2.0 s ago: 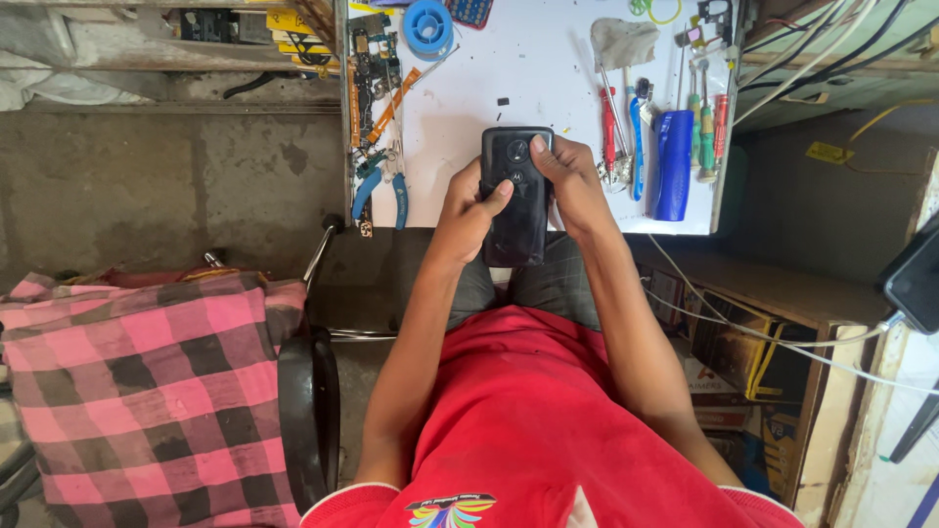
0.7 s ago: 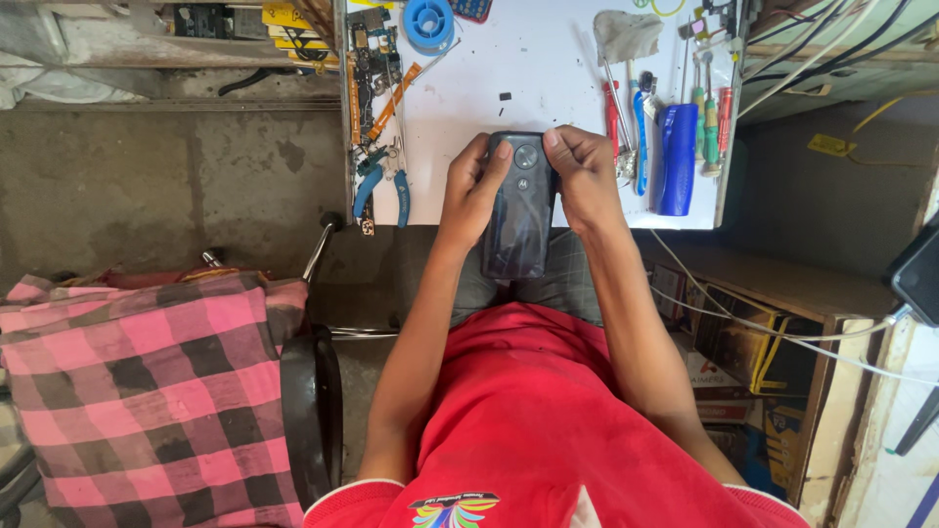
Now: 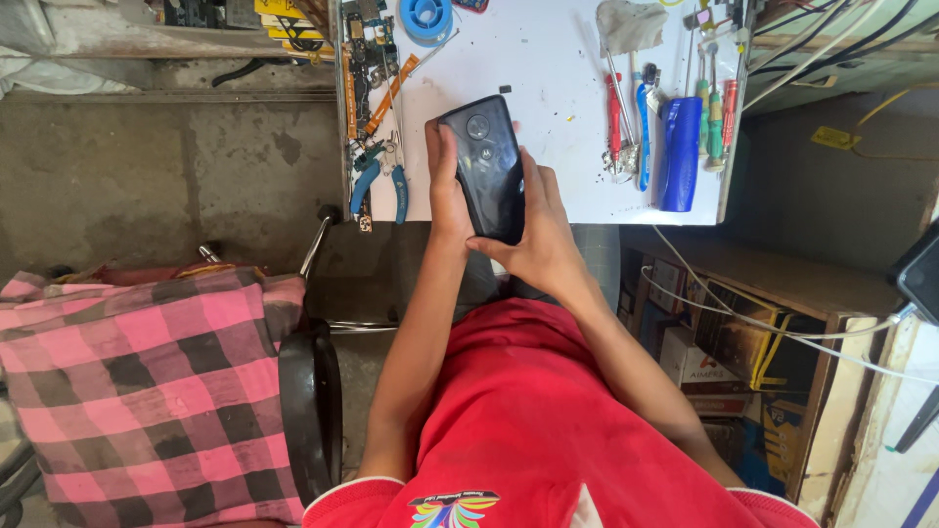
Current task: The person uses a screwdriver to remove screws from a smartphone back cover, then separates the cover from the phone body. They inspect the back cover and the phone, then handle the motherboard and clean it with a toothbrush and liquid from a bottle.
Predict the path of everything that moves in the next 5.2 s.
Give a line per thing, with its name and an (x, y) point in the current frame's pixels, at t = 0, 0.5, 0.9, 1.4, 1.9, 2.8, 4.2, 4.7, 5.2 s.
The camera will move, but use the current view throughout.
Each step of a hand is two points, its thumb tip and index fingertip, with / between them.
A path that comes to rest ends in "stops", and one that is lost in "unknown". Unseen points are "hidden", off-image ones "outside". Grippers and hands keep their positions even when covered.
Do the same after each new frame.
black smartphone: (486, 170) (472, 172) (477, 171) (479, 174) (489, 176) (489, 188) (500, 193) (518, 207) (513, 211)
dark phone back cover: (489, 170) (500, 160) (513, 160) (490, 171) (489, 176) (489, 188) (500, 193) (518, 207) (513, 211)
left hand: (441, 131)/(466, 128) (404, 128)/(482, 96) (407, 125)/(473, 90) (418, 136)/(459, 93) (484, 143)/(477, 94) (485, 158)/(494, 108) (474, 139)/(488, 151) (509, 156)/(506, 169) (516, 153)/(506, 174)
right hand: (472, 244)/(528, 147) (516, 236)/(521, 153) (535, 236)/(520, 153) (486, 244)/(513, 157) (474, 259)/(515, 170) (519, 216)/(496, 231) (515, 218)/(504, 216) (540, 154)/(531, 170) (527, 160)/(526, 177)

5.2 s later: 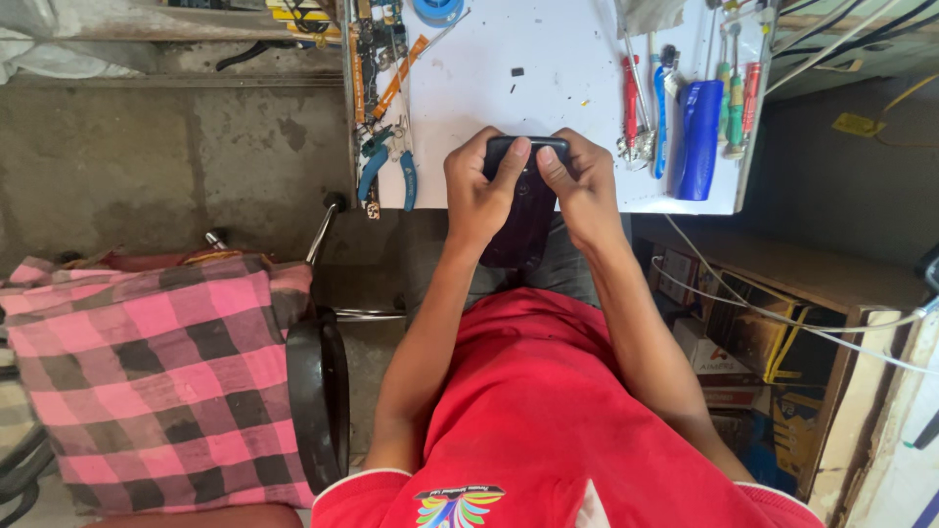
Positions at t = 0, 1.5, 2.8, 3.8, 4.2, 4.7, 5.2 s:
black smartphone: (522, 199) (514, 143) (556, 102) (559, 140) (542, 155) (527, 140) (521, 125)
dark phone back cover: (522, 199) (514, 143) (556, 102) (559, 140) (542, 155) (527, 140) (521, 125)
left hand: (526, 139)/(516, 161) (501, 123)/(484, 150) (539, 174)/(532, 157) (541, 196)/(544, 182) (535, 176)/(538, 190) (522, 159)/(533, 168) (512, 140)/(521, 167)
right hand: (537, 147)/(536, 164) (532, 179)/(521, 181) (552, 171)/(548, 138) (561, 158)/(556, 152) (550, 170)/(542, 162) (545, 170)/(557, 134) (554, 210)/(532, 171)

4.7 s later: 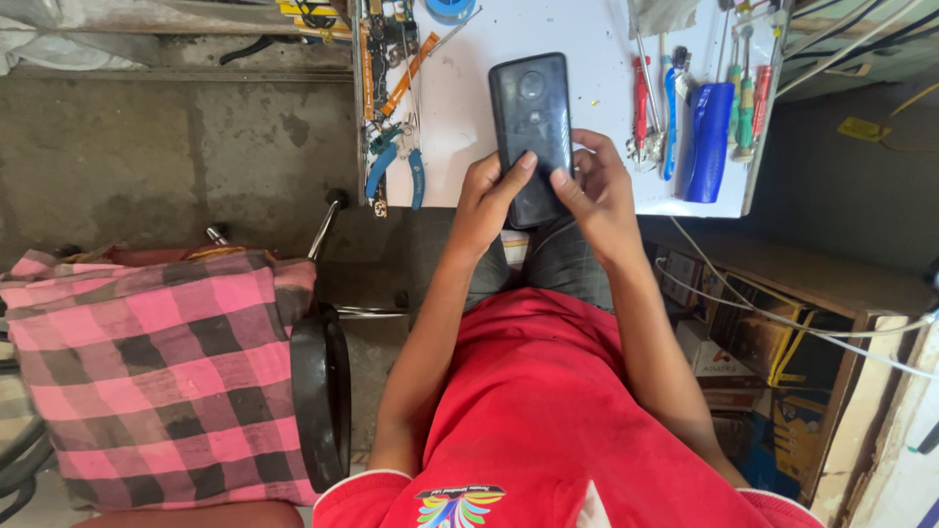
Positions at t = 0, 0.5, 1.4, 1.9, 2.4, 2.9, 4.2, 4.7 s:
black smartphone: (534, 139) (527, 125) (571, 134) (560, 139) (557, 144) (553, 159) (583, 62) (579, 34)
left hand: (529, 158)/(539, 168) (519, 140)/(527, 167) (524, 141)/(498, 139) (508, 146)/(512, 125) (506, 152)/(513, 136) (505, 154)/(512, 129) (516, 143)/(510, 144) (517, 142)/(512, 148)
right hand: (552, 170)/(564, 134) (559, 210)/(539, 171) (623, 166)/(610, 156) (614, 171)/(595, 158) (607, 174)/(590, 165) (585, 204)/(587, 172) (591, 99)/(599, 119) (582, 80)/(607, 65)

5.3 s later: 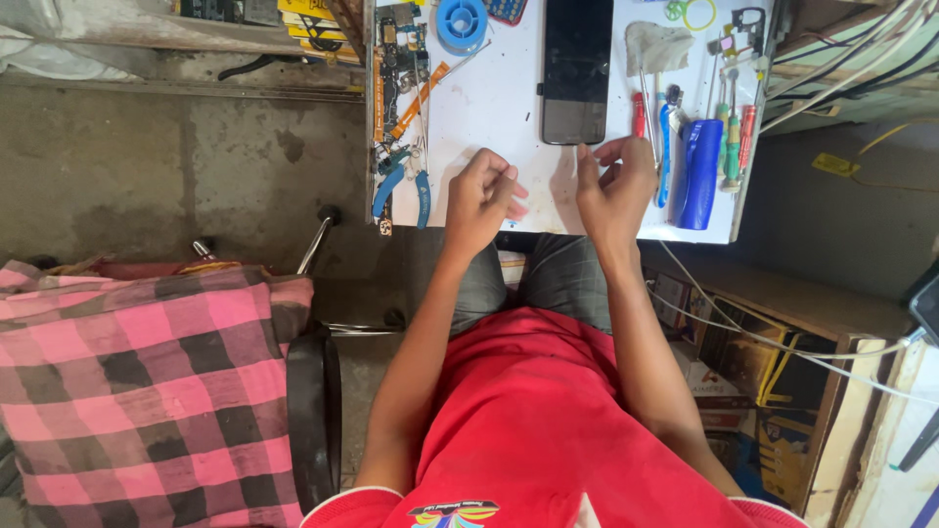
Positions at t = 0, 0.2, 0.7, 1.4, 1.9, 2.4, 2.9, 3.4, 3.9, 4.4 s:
green phone motherboard: (403, 45) (403, 45) (403, 45) (403, 45) (403, 45) (403, 45) (403, 45) (402, 28) (404, 35) (386, 15)
left hand: (514, 170)/(509, 175) (522, 181)/(514, 190) (531, 199)/(525, 202) (481, 217)/(477, 215) (427, 147)/(418, 132) (406, 66)/outside (406, 68)/outside (404, 42)/outside (400, 28)/(393, 2) (387, 13)/(383, 2)
right hand: (582, 145)/(602, 158) (593, 165)/(604, 194) (571, 212)/(578, 226) (575, 206)/(588, 230) (580, 201)/(593, 230) (571, 199)/(582, 225) (569, 199)/(574, 220) stops

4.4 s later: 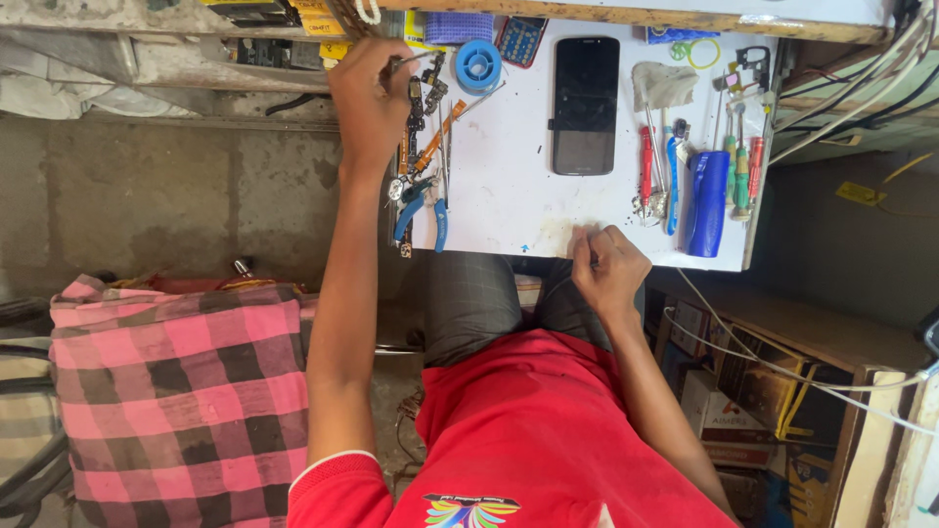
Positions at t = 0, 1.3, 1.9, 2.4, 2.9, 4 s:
black smartphone: (585, 106) (601, 72) (605, 64) (602, 88) stops
green phone motherboard: (411, 62) (463, 145) (484, 156) (515, 174) (532, 178) (541, 157)
tiny black rectangular part: (552, 125) (550, 124) (538, 93) stops
left hand: (415, 57)/(411, 48) (449, 149)/(434, 151) (472, 156)/(458, 161) (503, 173)/(489, 173) (515, 186)/(507, 177) (539, 191)/(538, 164)
right hand: (579, 226)/(588, 247) (563, 134)/(556, 120) (556, 95)/(550, 69) (538, 180)/(532, 180) (557, 180)/(551, 178) (540, 200)/(545, 176)

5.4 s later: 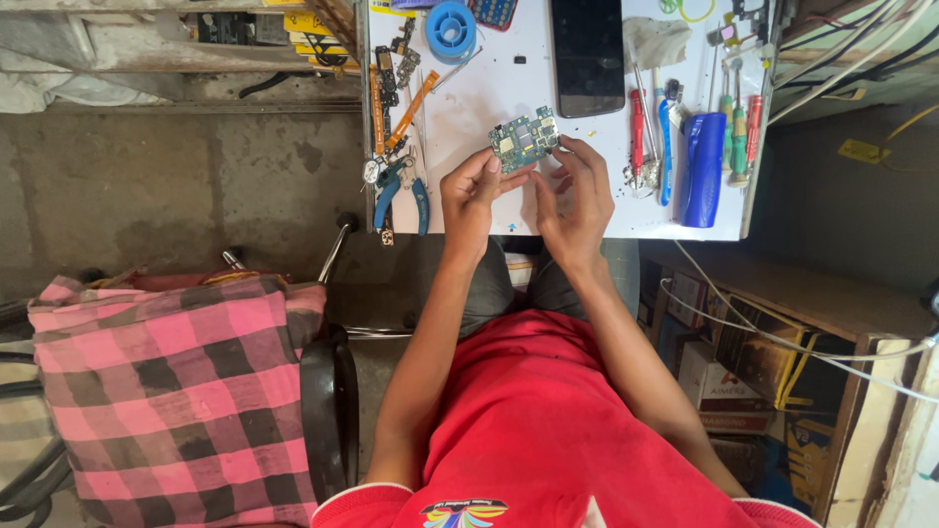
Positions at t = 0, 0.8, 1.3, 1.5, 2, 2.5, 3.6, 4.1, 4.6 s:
green phone motherboard: (525, 139) (550, 145) (549, 146) (547, 148) (540, 160) (537, 159) stops
left hand: (497, 154)/(514, 137) (520, 175)/(505, 141) (526, 186)/(516, 131) (526, 183)/(515, 130) (522, 192)/(516, 142) (526, 187)/(509, 138) stops
right hand: (539, 174)/(556, 149) (554, 161)/(554, 159) (552, 166)/(553, 168) (552, 168)/(554, 169) (570, 184)/(577, 168) (560, 218)/(580, 252) outside (589, 506)/(595, 516) (781, 335)/(767, 313)

